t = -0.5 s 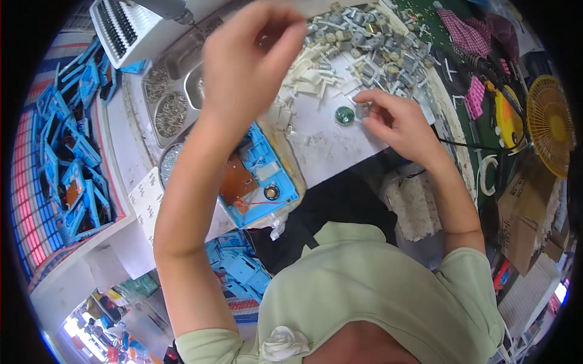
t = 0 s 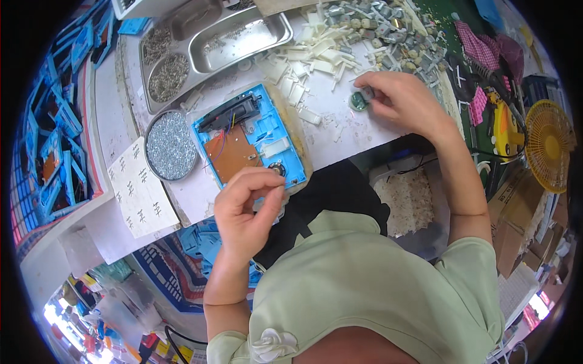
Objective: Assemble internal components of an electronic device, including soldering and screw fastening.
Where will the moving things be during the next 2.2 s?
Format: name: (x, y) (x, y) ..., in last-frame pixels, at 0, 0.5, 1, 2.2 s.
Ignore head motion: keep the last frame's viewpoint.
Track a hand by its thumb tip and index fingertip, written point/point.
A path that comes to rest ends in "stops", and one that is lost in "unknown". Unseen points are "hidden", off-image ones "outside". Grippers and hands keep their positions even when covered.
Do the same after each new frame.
small gray metallic component: (367, 93) (297, 165) (294, 175) (280, 122)
left hand: (279, 189)/(277, 179) (294, 185)/(281, 164) (282, 185)/(273, 180) (264, 169)/(265, 159)
right hand: (374, 98)/(359, 80) (306, 178)/(285, 150) (307, 180)/(291, 162) (286, 130)/(282, 110)

